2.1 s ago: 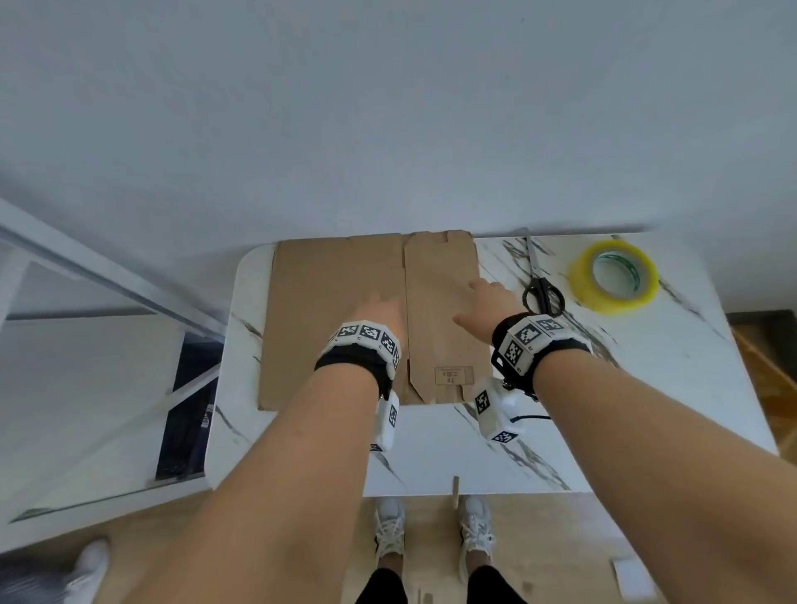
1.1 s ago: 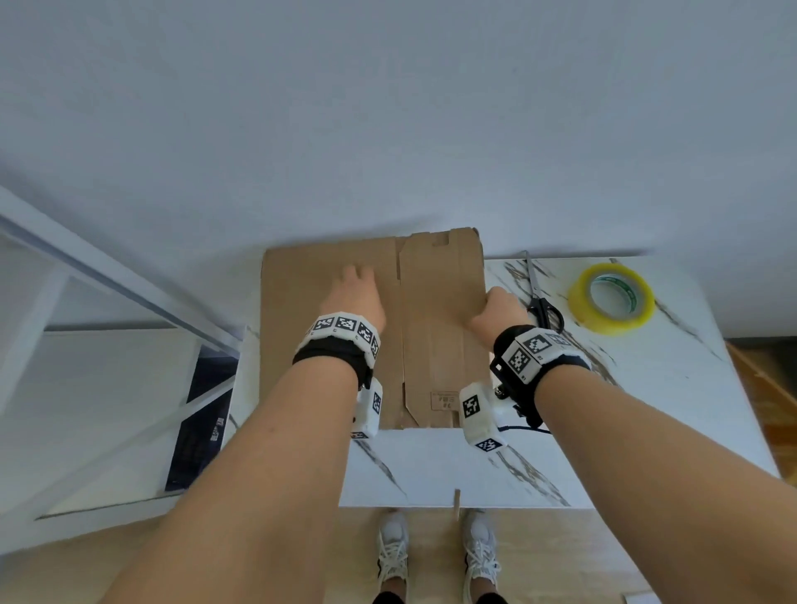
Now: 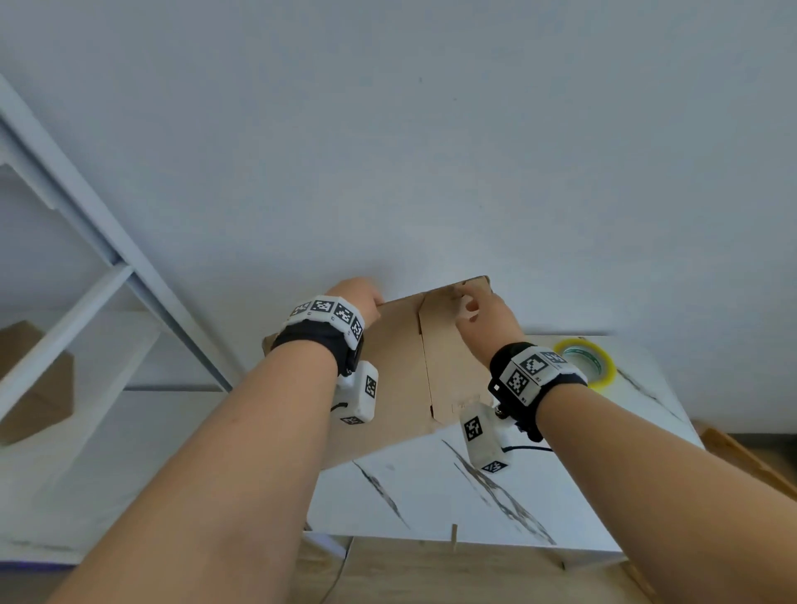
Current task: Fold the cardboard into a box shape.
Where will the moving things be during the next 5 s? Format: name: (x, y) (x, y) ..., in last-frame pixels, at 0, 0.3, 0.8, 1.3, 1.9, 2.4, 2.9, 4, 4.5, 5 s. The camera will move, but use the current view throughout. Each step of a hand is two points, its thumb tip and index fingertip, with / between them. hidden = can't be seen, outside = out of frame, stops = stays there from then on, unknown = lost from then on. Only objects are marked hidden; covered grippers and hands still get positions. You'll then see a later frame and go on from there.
brown cardboard box: (396, 367) (405, 381) (418, 399) (426, 407) (424, 372) (431, 362) (436, 359) (440, 343) stops
left hand: (374, 310)/(377, 304) (397, 319)/(400, 318) (424, 341)/(433, 336) (397, 341)/(403, 344) (336, 323)/(346, 322) (364, 319)/(352, 330) (364, 351)/(359, 357) (351, 311)/(352, 308) (358, 310)/(354, 308) (373, 311)/(366, 314)
right hand: (468, 317)/(457, 287) (445, 320)/(421, 292) (442, 313)/(450, 316) (471, 336)/(478, 330) (503, 318)/(503, 325) (498, 322)/(500, 310) (497, 316)/(499, 288) (499, 321)/(509, 310) (492, 316)/(487, 314) (498, 322)/(507, 347)

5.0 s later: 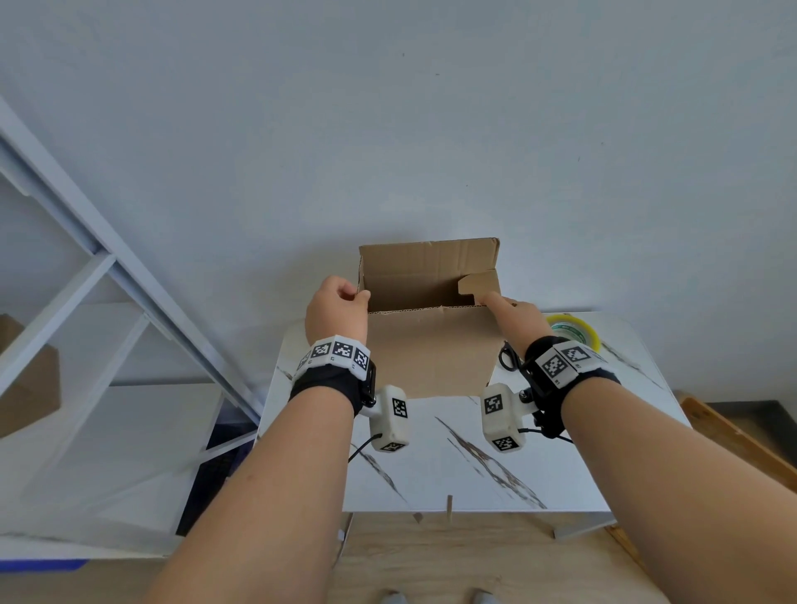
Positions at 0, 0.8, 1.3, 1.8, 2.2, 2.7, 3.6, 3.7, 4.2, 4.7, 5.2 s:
brown cardboard box: (430, 320) (430, 320) (426, 322) (426, 322) (429, 323) (430, 322) (431, 331) (434, 332) (426, 331) (422, 334) (431, 339)
left hand: (361, 290)/(355, 294) (382, 276)/(371, 311) (388, 289)/(370, 326) (405, 301)/(378, 312) (395, 317)/(358, 285) (392, 315)/(376, 294) (386, 314)/(383, 275) (386, 319)/(387, 286) (413, 317)/(393, 288) (402, 309)/(361, 284) (425, 317)/(402, 292)
right hand: (484, 297)/(494, 321) (486, 298)/(487, 322) (474, 290)/(498, 328) (471, 303)/(486, 323) (474, 309)/(500, 297) (480, 311)/(509, 255) (459, 298)/(462, 290) (468, 295)/(462, 295) (462, 296)/(458, 277) (449, 316)/(467, 294) (448, 316)/(460, 330)

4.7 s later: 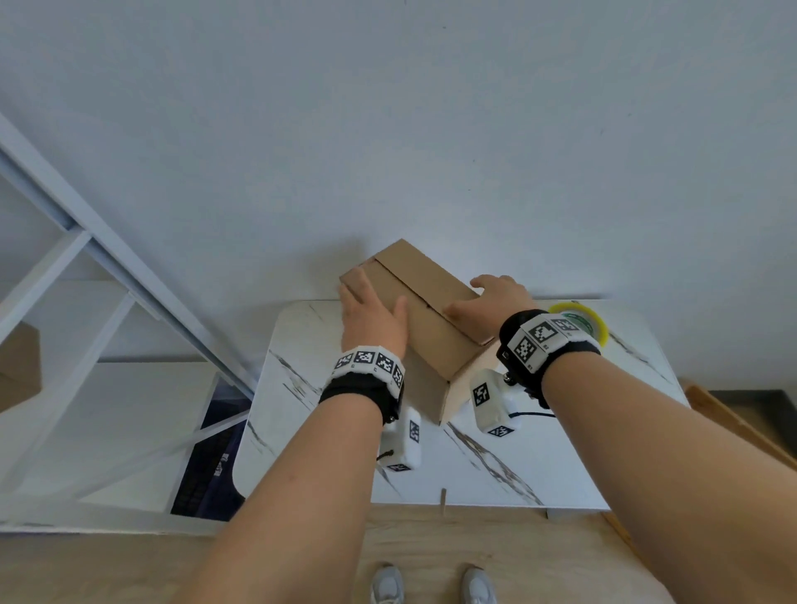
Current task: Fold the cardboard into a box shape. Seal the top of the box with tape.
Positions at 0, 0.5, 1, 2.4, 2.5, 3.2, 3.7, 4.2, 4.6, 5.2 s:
brown cardboard box: (421, 321) (431, 327) (430, 326) (416, 302) (416, 302) (418, 304) (398, 283) stops
yellow roll of packing tape: (578, 324) (578, 324) (578, 324) (578, 324) (578, 324) (578, 324) (578, 324) (578, 324) (578, 326) (592, 337)
left hand: (399, 297)/(356, 269) (424, 307)/(400, 278) (420, 304)/(394, 277) (401, 290)/(363, 274) (405, 292)/(365, 274) (437, 272)/(445, 245) (544, 276)/(558, 244) (546, 321)/(559, 295) (526, 337)/(532, 319) (546, 318)/(560, 303)
right hand: (450, 307)/(470, 282) (449, 307)/(461, 320) (451, 312)/(460, 311) (463, 302)/(479, 289) (471, 300)/(485, 279) (512, 275)/(499, 286) (616, 318)/(597, 300) (603, 343)/(591, 321) (577, 358)/(565, 338) (597, 357)/(585, 350)

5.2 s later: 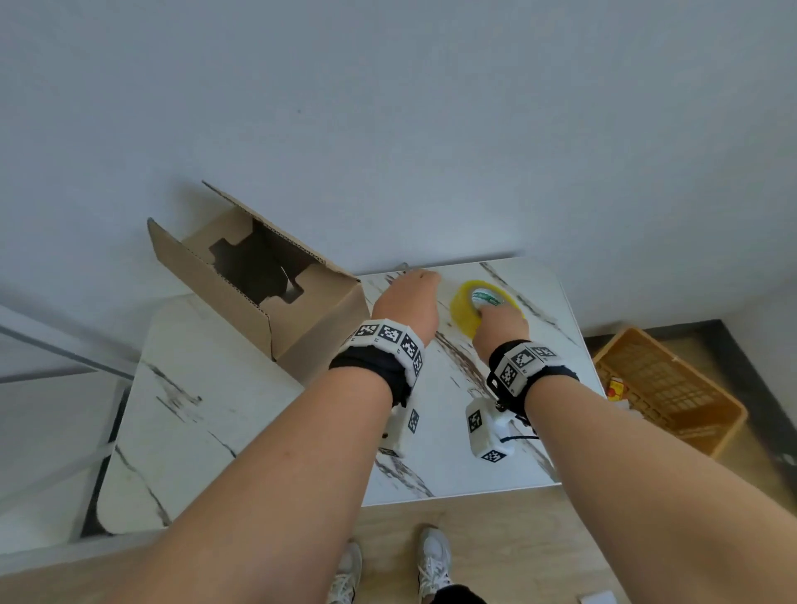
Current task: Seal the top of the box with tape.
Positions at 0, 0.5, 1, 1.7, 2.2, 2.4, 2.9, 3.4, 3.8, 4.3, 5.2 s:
brown cardboard box: (264, 284) (264, 284) (264, 284) (264, 284) (264, 284) (264, 284) (264, 284) (264, 284) (297, 294) (294, 302) (267, 312)
yellow roll of packing tape: (483, 309) (471, 280) (426, 264) (401, 286) (418, 320) (424, 334) (424, 335) (435, 330) (393, 278) (306, 251) (244, 263)
left hand: (415, 299)/(437, 277) (414, 235)/(428, 219) (399, 231)/(403, 213) (365, 202)/(372, 212) (378, 206)/(386, 216) (382, 213)/(391, 221) (382, 222)/(390, 231) (381, 218)/(385, 247) (217, 233)/(256, 205) (197, 256)/(219, 247) (208, 268)/(213, 238)
right hand: (488, 331)/(479, 322) (480, 282)/(480, 273) (430, 262)/(442, 244) (393, 261)/(394, 247) (407, 259)/(421, 245) (401, 266)/(412, 256) (414, 260)/(411, 285) (427, 261)/(419, 271) (377, 202)/(371, 219) (281, 177)/(277, 190) (201, 198)/(206, 214)

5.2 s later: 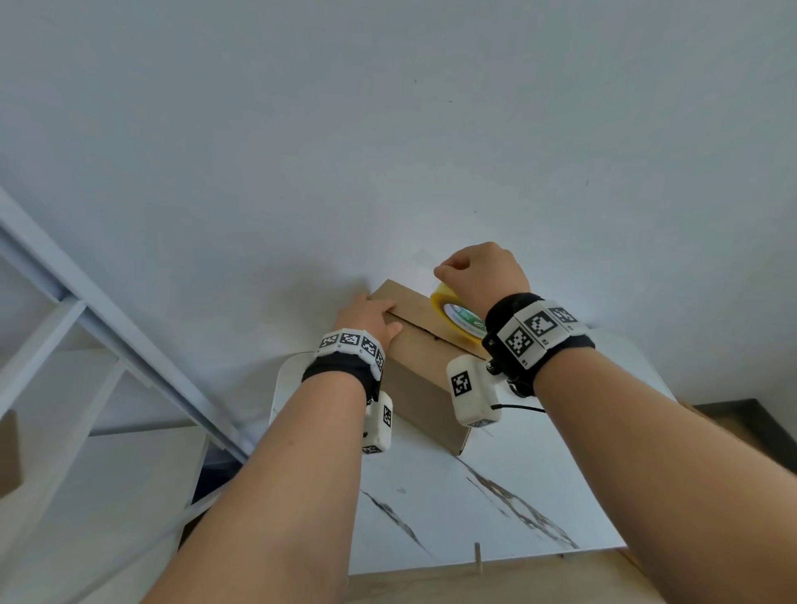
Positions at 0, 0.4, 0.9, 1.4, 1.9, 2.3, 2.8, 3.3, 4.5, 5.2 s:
brown cardboard box: (420, 364) (418, 369) (418, 376) (418, 377) (409, 379) (409, 379) (415, 376) stops
yellow roll of packing tape: (463, 316) (447, 320) (437, 321) (433, 324) (429, 322) (427, 316) (418, 311) (433, 323) (423, 322) (422, 322)
left hand: (397, 323)/(393, 300) (393, 328)/(375, 299) (384, 332)/(370, 304) (379, 328)/(373, 310) (374, 276)/(367, 287) (375, 283)/(367, 289) (359, 291)/(360, 295) (355, 293)/(358, 294) (359, 312)/(352, 321) (343, 319)/(363, 316)
right hand: (445, 268)/(440, 279) (425, 271)/(424, 282) (407, 277)/(408, 286) (402, 284)/(406, 292) (396, 286)/(404, 294) (393, 274)/(417, 289) (406, 264)/(425, 287) (398, 287)/(427, 298) (394, 287)/(415, 298) (396, 289)/(417, 298)

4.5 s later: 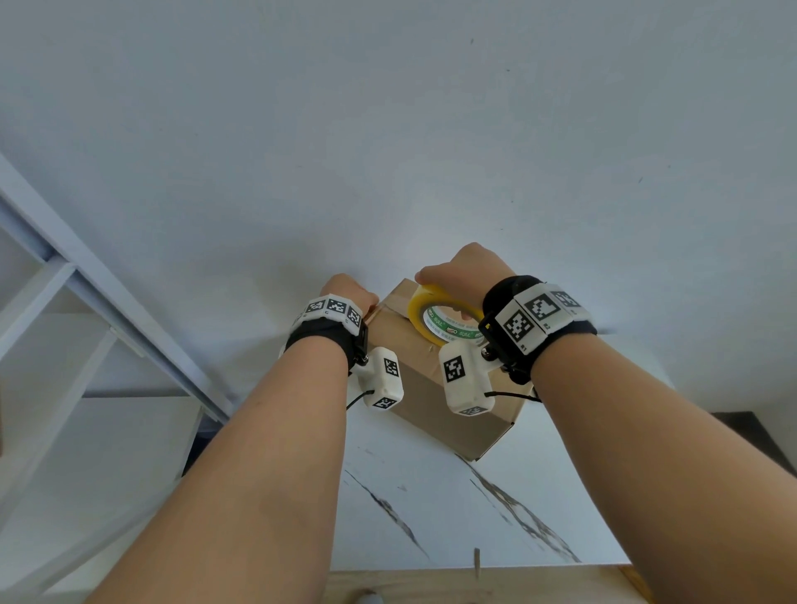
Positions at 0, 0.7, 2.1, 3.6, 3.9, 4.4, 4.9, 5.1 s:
brown cardboard box: (431, 370) (430, 369) (445, 369) (462, 362) stops
yellow roll of packing tape: (446, 319) (447, 321) (524, 353) (588, 386) (582, 393) (586, 393) (593, 388) (594, 381)
left hand: (374, 300)/(366, 310) (356, 307)/(378, 305) (374, 328)/(395, 291) (386, 335)/(388, 288) (389, 337)/(390, 289) stops
right hand: (419, 279)/(441, 292) (421, 281)/(444, 294) (490, 313)/(521, 324) (564, 343)/(599, 360) (558, 355)/(586, 365) (563, 361)/(590, 366) (571, 353)/(599, 359) (577, 347)/(605, 353)

